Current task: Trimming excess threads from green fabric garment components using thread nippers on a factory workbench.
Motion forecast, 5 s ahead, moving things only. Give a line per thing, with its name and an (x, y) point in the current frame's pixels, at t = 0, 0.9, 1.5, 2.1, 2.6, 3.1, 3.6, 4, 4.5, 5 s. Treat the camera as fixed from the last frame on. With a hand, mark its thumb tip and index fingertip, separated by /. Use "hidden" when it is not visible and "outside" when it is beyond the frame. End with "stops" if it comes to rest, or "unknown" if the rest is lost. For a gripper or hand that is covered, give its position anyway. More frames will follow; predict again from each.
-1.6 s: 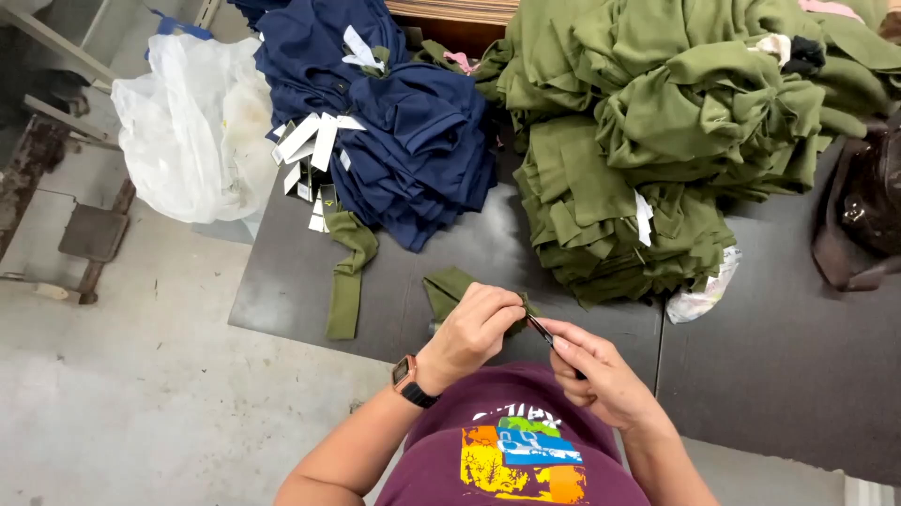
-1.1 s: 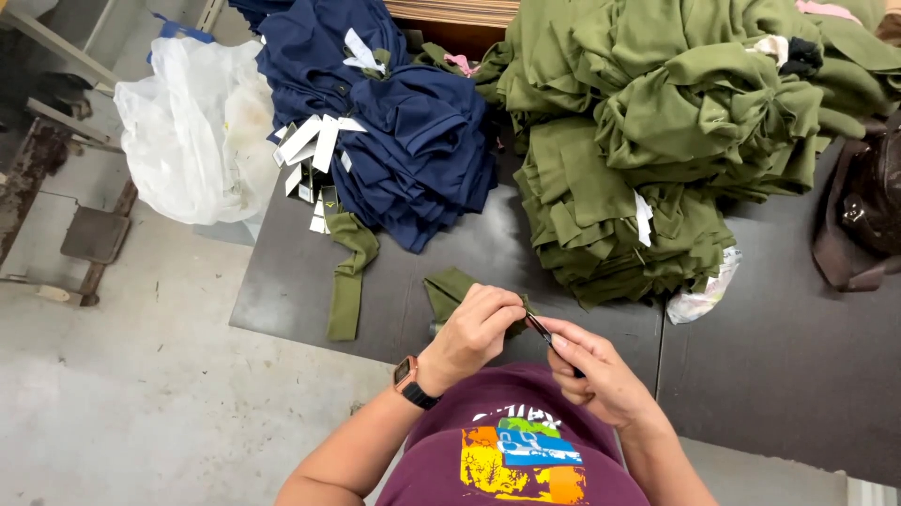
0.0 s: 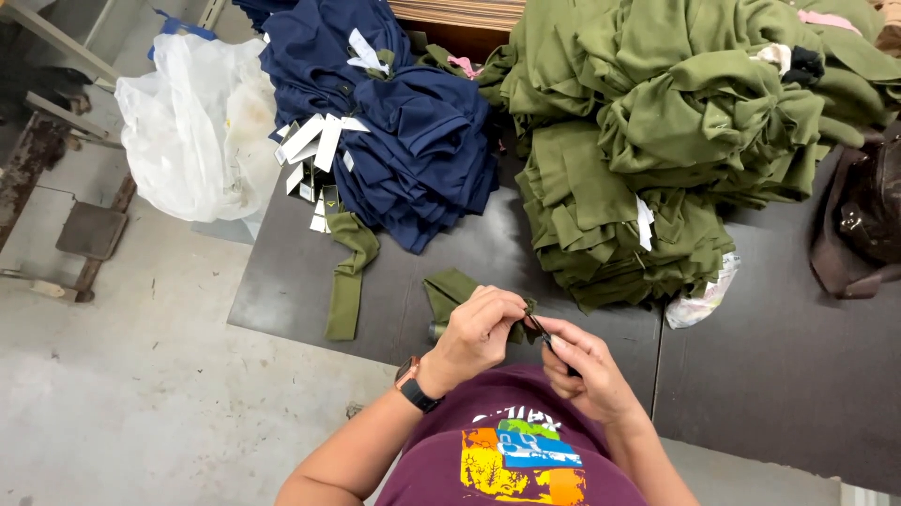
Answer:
olive green fabric strip: (517, 329) (517, 325) (525, 336) (528, 337) stops
thread nippers with dark blue handle: (552, 343) (565, 332) (576, 324) (582, 323) (571, 345) stops
left hand: (510, 307)/(519, 319) (520, 305)/(520, 305) (532, 318)/(536, 316) stops
right hand: (554, 343)/(531, 319) (559, 343)/(541, 317) (547, 319)/(539, 325) (584, 334)/(561, 318) (565, 350)/(559, 357) stops

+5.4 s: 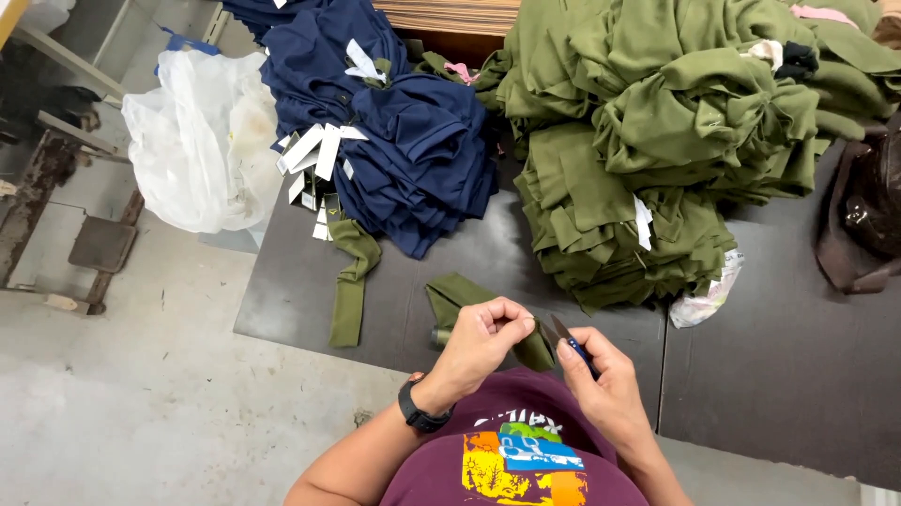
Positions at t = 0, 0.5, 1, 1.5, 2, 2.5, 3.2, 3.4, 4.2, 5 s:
thread nippers with dark blue handle: (573, 346) (566, 349) (563, 353) (586, 349) (573, 342) (579, 341) (572, 322) (569, 323) (576, 318) (571, 345)
right hand: (561, 347)/(559, 362) (550, 351)/(542, 337) (548, 352)/(540, 335) (562, 347)/(559, 333) (550, 335)/(547, 332) (554, 337)/(550, 339) (554, 323)/(554, 340) (552, 325)/(543, 331) (558, 323)/(553, 328) (559, 350)/(552, 334)

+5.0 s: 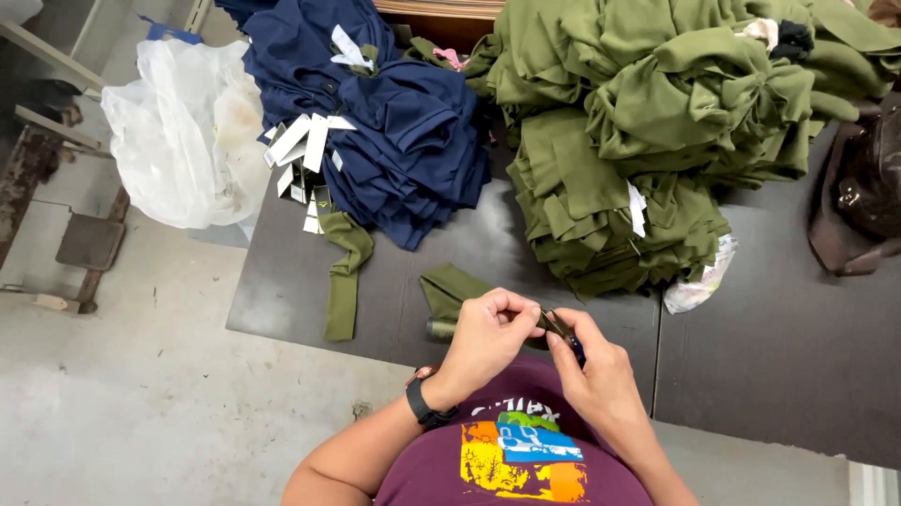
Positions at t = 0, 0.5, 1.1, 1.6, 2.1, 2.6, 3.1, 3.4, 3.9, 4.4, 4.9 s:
olive green fabric strip: (532, 332) (532, 322) (535, 314) (534, 327) (532, 336) (532, 339) (528, 315) (530, 311) stops
thread nippers with dark blue handle: (566, 335) (566, 329) (578, 315) (580, 308) (562, 315) (567, 312) (561, 329) stops
right hand: (554, 340)/(547, 324) (541, 329)/(548, 317) (555, 317)/(550, 329) (559, 313)/(554, 314) (546, 321)/(550, 326) (546, 313)/(545, 320) (546, 325)/(543, 305) stops

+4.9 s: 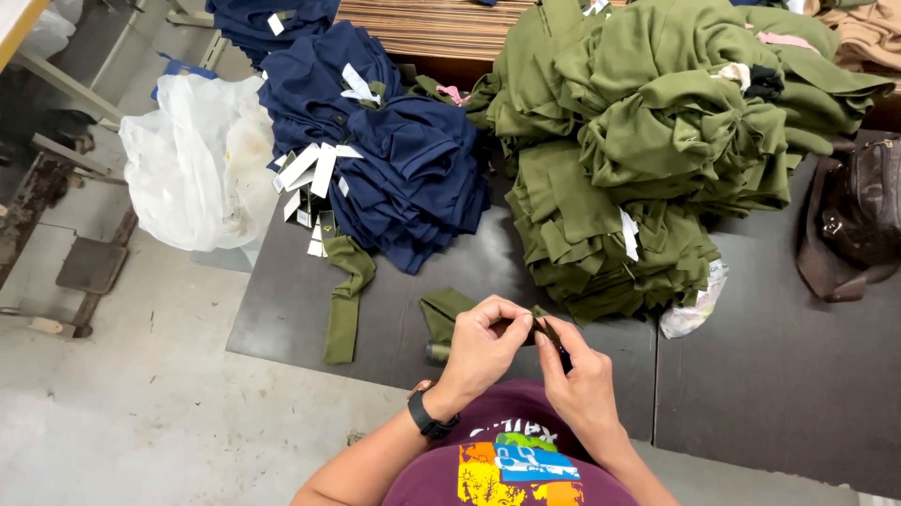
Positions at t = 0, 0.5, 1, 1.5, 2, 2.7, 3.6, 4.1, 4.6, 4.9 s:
olive green fabric strip: (532, 326) (535, 324) (536, 330) (532, 324) (534, 332) (532, 334) (535, 347) stops
thread nippers with dark blue handle: (558, 346) (557, 342) (571, 331) (561, 331) (572, 327) (561, 328) (572, 323) (565, 326) stops
left hand: (528, 316)/(531, 325) (532, 323)/(533, 330) (533, 319)/(535, 326) (533, 327)/(535, 330) (531, 316)/(534, 323) (535, 323)/(534, 328) (539, 332)/(540, 326) (534, 338)/(535, 331) (533, 330)/(536, 326) (532, 328)/(537, 323)
right hand: (540, 341)/(540, 320) (542, 337)/(537, 325) (548, 327)/(545, 321) (545, 328)/(544, 332) (548, 327)/(544, 320) (545, 327)/(544, 331) (549, 333)/(548, 335) (548, 336)/(547, 340) (546, 334)/(548, 338) (545, 332)/(546, 332)

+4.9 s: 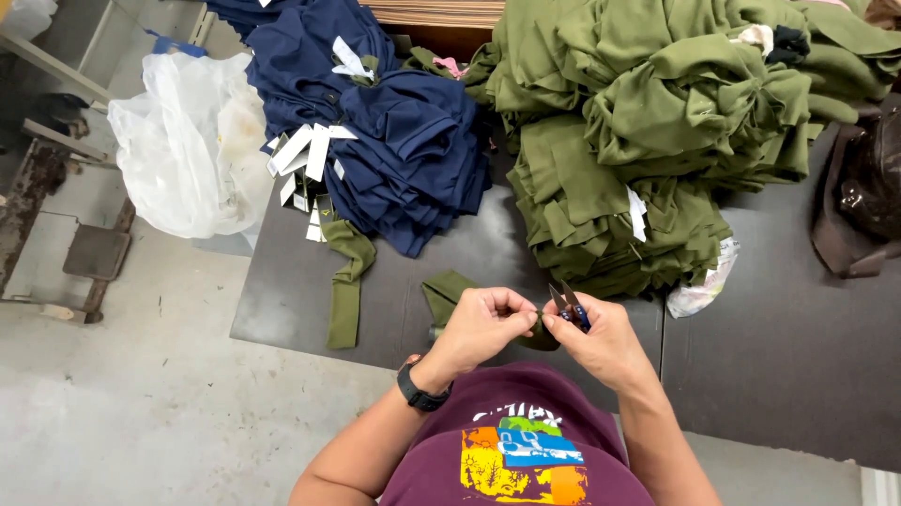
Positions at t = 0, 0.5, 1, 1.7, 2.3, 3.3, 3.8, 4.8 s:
olive green fabric strip: (535, 335) (534, 335) (533, 331) (533, 317) stops
thread nippers with dark blue handle: (569, 306) (566, 311) (570, 309) (561, 329) (560, 330) (557, 327) (558, 330) (552, 317)

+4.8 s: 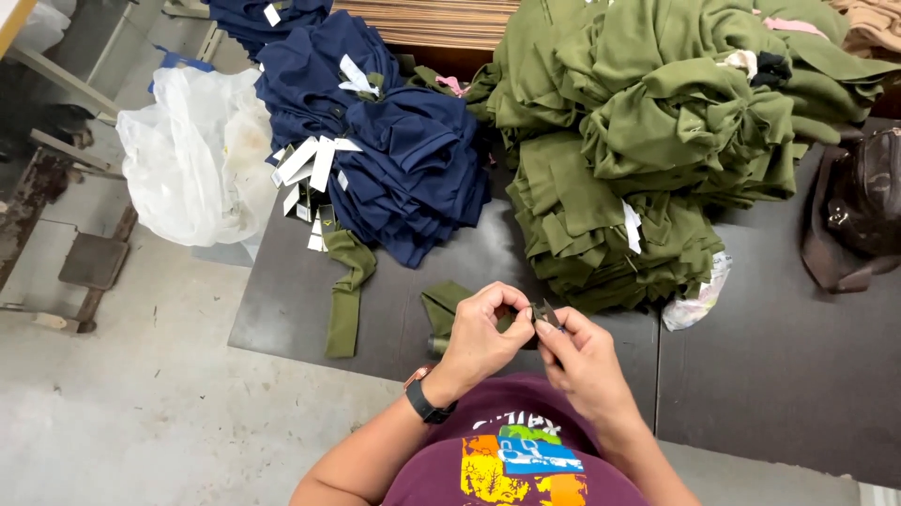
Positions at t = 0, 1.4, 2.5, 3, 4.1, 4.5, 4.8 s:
olive green fabric strip: (532, 323) (522, 329) (534, 334) (535, 337) (500, 328) (486, 328) (487, 325)
thread nippers with dark blue handle: (552, 323) (555, 347) (579, 329) (576, 332) (555, 320) (513, 295) (504, 290)
left hand: (527, 311)/(526, 316) (528, 317)/(527, 321) (533, 322)/(535, 324) (534, 321)/(535, 323) (494, 315)/(491, 313) (482, 306)/(479, 305) (489, 300)/(485, 298)
right hand: (539, 324)/(542, 336) (555, 315)/(537, 340) (554, 328)/(545, 323) (551, 326)/(546, 321) (545, 325)/(553, 315) (516, 305)/(517, 284) (523, 283)/(506, 291)

